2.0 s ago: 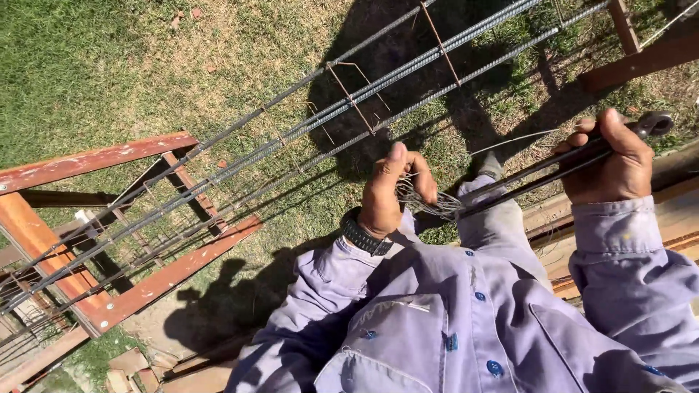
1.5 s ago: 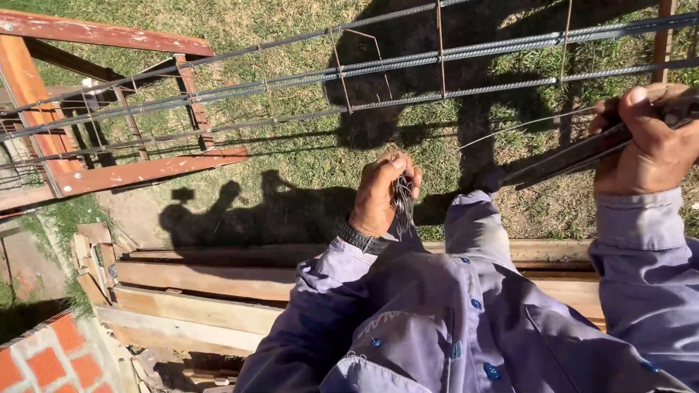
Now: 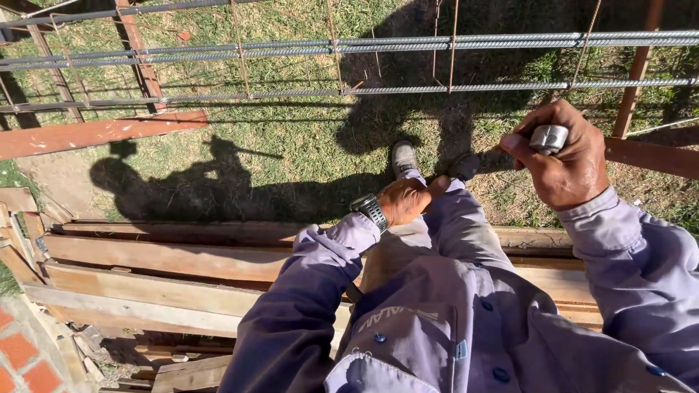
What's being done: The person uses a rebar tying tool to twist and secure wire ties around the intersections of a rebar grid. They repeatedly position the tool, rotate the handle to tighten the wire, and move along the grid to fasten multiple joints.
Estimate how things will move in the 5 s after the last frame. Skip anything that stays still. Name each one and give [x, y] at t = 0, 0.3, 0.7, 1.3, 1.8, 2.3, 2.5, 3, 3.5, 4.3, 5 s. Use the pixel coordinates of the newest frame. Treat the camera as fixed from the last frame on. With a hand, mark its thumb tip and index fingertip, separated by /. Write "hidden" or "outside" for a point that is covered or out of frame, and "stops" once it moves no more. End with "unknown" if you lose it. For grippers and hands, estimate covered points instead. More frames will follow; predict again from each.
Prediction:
long steel tying pincers: [548, 142] [513, 142] [494, 125] [472, 108] [472, 108] [471, 99] [474, 112] [469, 112] [498, 125] [461, 110] [465, 120]
bundle of tie wire: [421, 202] [426, 186] hidden hidden hidden hidden hidden hidden hidden hidden hidden
left hand: [433, 194]/[440, 184] [444, 173]/[446, 176] [406, 148]/[411, 140] [435, 102]/[439, 89] [443, 109]/[442, 95] [442, 105]/[444, 87] [449, 98]/[447, 88] [451, 104]/[443, 84] [433, 110]/[435, 98] [449, 103]/[445, 88] [456, 102]/[449, 89]
right hand: [505, 137]/[523, 132] [474, 136]/[492, 134] [459, 117]/[467, 116] [454, 83]/[461, 80] [450, 83]/[454, 83] [462, 65]/[462, 70] [442, 103]/[451, 99] [454, 105]/[459, 102] [457, 109]/[464, 108] [459, 74]/[448, 65] [446, 79]/[450, 81]

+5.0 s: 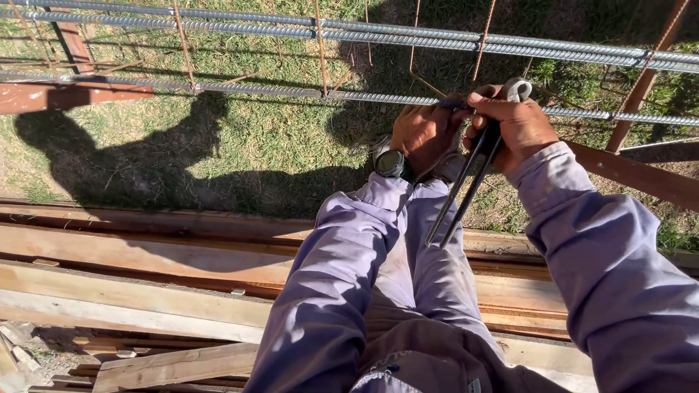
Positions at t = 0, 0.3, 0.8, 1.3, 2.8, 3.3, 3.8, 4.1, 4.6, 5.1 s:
long steel tying pincers: [484, 151] [494, 142] [476, 114] [479, 104] [475, 219] [458, 198] [447, 201] [449, 198] stops
bundle of tie wire: hidden hidden hidden hidden [387, 242] [394, 248] [402, 246] [398, 236] [425, 261] [431, 266]
left hand: [469, 119]/[461, 99] [466, 128]/[452, 110] [450, 144]/[438, 115] [431, 119]/[430, 113] [451, 118]/[456, 124] [455, 120]/[444, 138] [454, 123]/[444, 140] [440, 121]/[427, 107] [450, 124]/[435, 110] [451, 121]/[437, 115]
right hand: [467, 94]/[471, 97] [453, 110]/[467, 107] [450, 106]/[469, 109] [454, 106]/[466, 107] [463, 237]/[461, 208] [446, 221]/[443, 208] [421, 208]/[416, 215] [411, 231]/[420, 225] [412, 228]/[417, 220] [404, 228]/[419, 230]

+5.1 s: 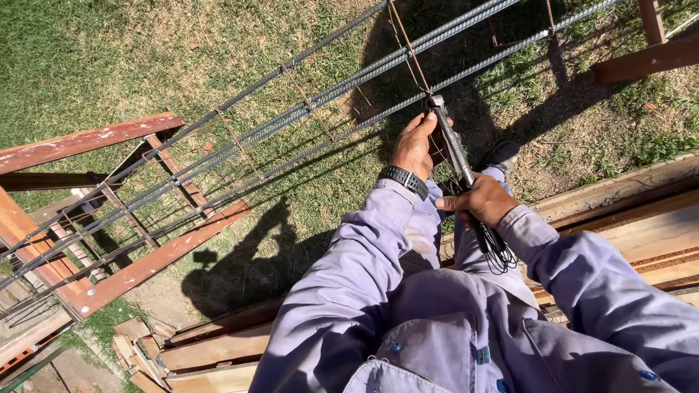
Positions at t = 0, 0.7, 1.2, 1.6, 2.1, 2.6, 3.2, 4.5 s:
long steel tying pincers: [457, 162] [460, 169] [455, 143] [455, 174] [463, 163] [466, 171] [473, 169] [465, 159]
bundle of tie wire: [483, 227] [478, 211] [473, 214] [469, 216] [477, 197] [482, 205] [486, 194] [447, 227]
left hand: [435, 111]/[429, 113] [465, 115]/[465, 141] [495, 131]/[466, 148] [469, 139]/[458, 157] [500, 145]/[474, 156] [485, 143]/[487, 148] [471, 130]/[486, 144] [448, 159]/[454, 173]
right hand: [437, 204]/[452, 200] [457, 221]/[461, 223] [478, 211]/[486, 204] [452, 228]/[451, 225] [467, 214]/[484, 203] [471, 217]/[476, 218] [475, 212]/[481, 217] [468, 192]/[480, 203]

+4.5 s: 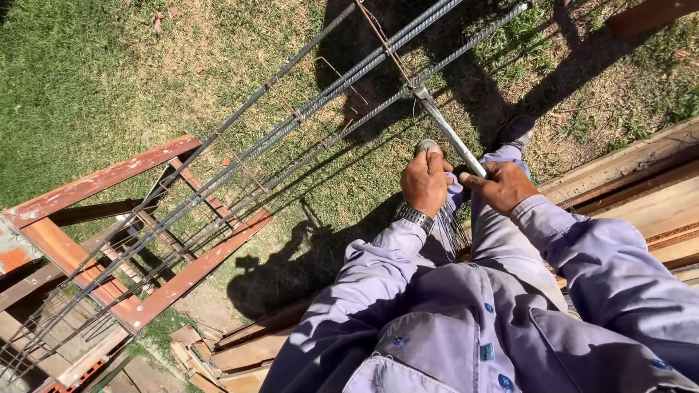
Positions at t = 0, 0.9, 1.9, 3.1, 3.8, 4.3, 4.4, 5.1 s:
long steel tying pincers: [459, 147] [493, 135] [509, 160] outside outside outside outside outside
bundle of tie wire: [446, 218] [375, 187] [369, 178] [625, 99] outside outside [683, 63] [493, 126]
left hand: [438, 150]/[447, 163] [362, 118]/[368, 109] [364, 120]/[370, 106] [631, 76]/[628, 57] outside outside outside/[667, 77] [518, 112]/[518, 106]
right hand: [466, 180]/[480, 189] [506, 165]/[512, 160] [535, 182]/[543, 173] outside outside outside outside outside

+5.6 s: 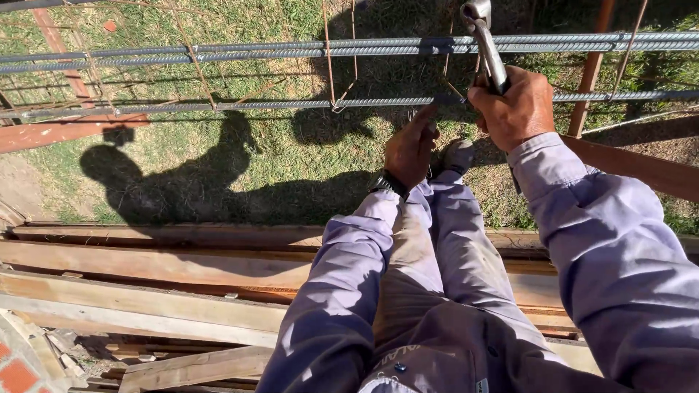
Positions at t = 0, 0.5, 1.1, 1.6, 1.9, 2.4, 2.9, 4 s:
long steel tying pincers: [497, 82] [490, 74] [506, 85] [499, 115] [485, 114] [509, 109] [510, 110] [509, 91]
bundle of tie wire: [410, 161] [442, 138] [439, 98] [423, 99] [415, 97] stops
left hand: [428, 126]/[433, 106] [453, 107]/[460, 89] [460, 108]/[462, 93] [458, 115]/[450, 102] [466, 115]/[455, 106] [453, 115]/[442, 123] [461, 113]/[460, 98] [449, 122]/[440, 129]
right hand: [473, 89]/[475, 95] [466, 87]/[474, 88] [476, 75]/[475, 75] [460, 121]/[470, 118] [469, 114]/[482, 113] [486, 121]/[501, 96] [478, 112]/[484, 122] [484, 86]/[478, 80]

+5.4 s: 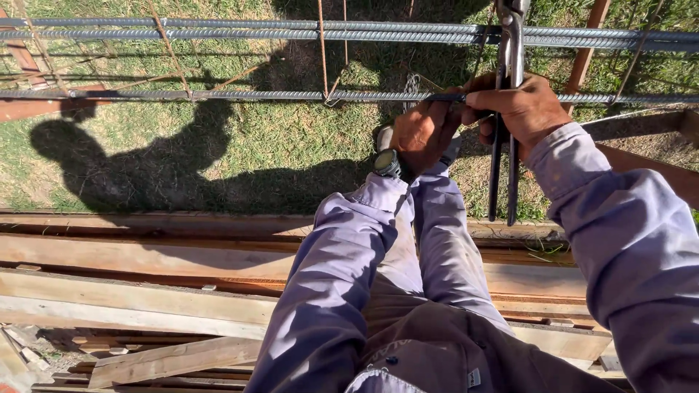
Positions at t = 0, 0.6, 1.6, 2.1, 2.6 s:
long steel tying pincers: [508, 100] [492, 109] [495, 83] [537, 116] [496, 232]
bundle of tie wire: [413, 96] [455, 142] [455, 176] [432, 160] [426, 167]
left hand: [457, 114]/[458, 95] [453, 139]/[433, 104] [463, 116]/[459, 124] [459, 121]/[460, 101] [457, 114]/[453, 118]
right hand: [466, 97]/[464, 94] [456, 100]/[478, 102] [468, 95]/[484, 93] [503, 114]/[519, 88] [487, 255]/[487, 223]

